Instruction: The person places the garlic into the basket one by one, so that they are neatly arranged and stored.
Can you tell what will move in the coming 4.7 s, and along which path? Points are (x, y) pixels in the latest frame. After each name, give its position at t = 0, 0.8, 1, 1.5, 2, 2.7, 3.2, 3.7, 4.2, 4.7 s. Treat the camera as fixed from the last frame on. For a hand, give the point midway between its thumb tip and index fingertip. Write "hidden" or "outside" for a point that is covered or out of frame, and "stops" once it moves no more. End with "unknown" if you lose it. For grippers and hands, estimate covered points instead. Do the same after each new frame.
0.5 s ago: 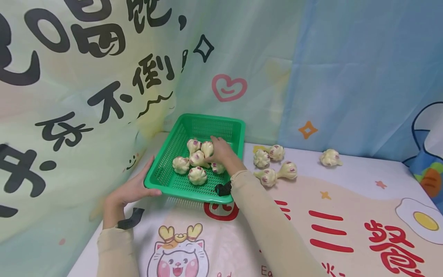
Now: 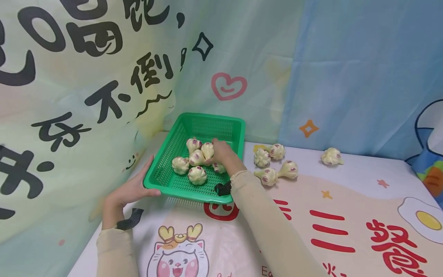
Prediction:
right hand: (214, 151) (213, 152) (213, 150) (212, 138) (233, 127) (296, 156) (290, 171) (287, 170) stops

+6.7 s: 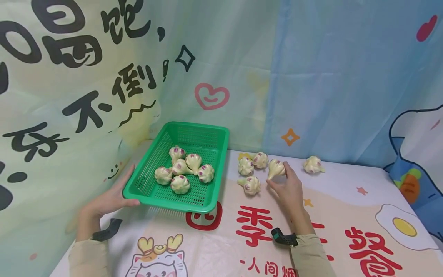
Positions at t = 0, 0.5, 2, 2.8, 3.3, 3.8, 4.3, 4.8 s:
white garlic bulb with purple streaks: (276, 168) (275, 167) (269, 165) (268, 163) (266, 163) (261, 163) (255, 163) (247, 165)
right hand: (280, 171) (280, 170) (273, 167) (273, 166) (271, 166) (266, 166) (260, 166) (252, 168)

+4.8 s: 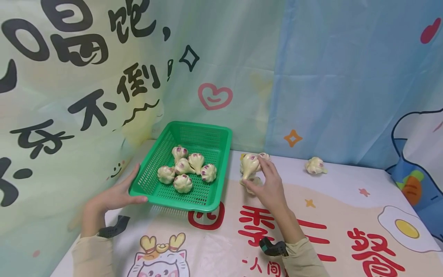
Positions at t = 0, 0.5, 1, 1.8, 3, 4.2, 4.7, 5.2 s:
white garlic bulb with purple streaks: (250, 165) (239, 167) (231, 171) (230, 169) (214, 149) (209, 142) (207, 146) (207, 149)
right hand: (255, 168) (246, 171) (238, 174) (237, 172) (220, 149) (215, 143) (213, 147) (214, 150)

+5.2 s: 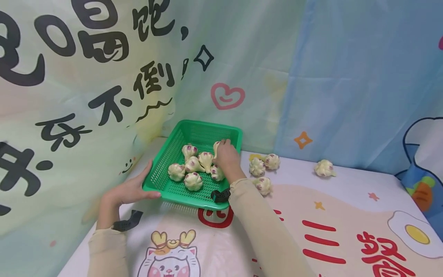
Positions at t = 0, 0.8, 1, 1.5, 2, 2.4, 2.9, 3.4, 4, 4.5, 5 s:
white garlic bulb with purple streaks: (217, 148) (217, 147) (215, 150) (211, 153) (209, 154) (209, 154) (211, 157) stops
right hand: (223, 149) (223, 151) (221, 154) (216, 159) (215, 160) (214, 160) (213, 143) (245, 135) (322, 159) (340, 173) (335, 172)

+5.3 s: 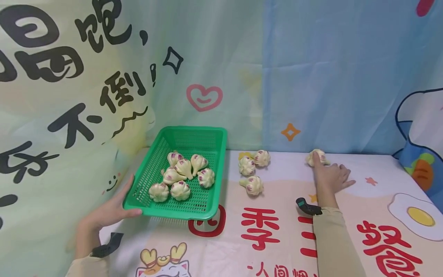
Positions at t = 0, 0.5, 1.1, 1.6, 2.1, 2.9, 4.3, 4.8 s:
white garlic bulb with purple streaks: (316, 158) (317, 157) (317, 158) (321, 158) (321, 159) (316, 158) (290, 149) (280, 148)
right hand: (327, 159) (324, 159) (324, 156) (328, 155) (328, 155) (324, 154) (297, 144) (287, 143)

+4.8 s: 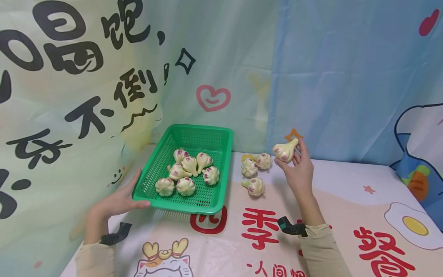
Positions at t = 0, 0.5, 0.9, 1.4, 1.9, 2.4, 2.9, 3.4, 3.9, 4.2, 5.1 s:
white garlic bulb with purple streaks: (284, 152) (273, 153) (262, 155) (250, 160) (238, 166) (231, 171) (225, 169) (210, 163) (203, 161) (203, 162) (198, 166)
right hand: (291, 148) (279, 148) (269, 152) (256, 156) (244, 162) (237, 166) (231, 164) (216, 158) (210, 156) (209, 157) (202, 160)

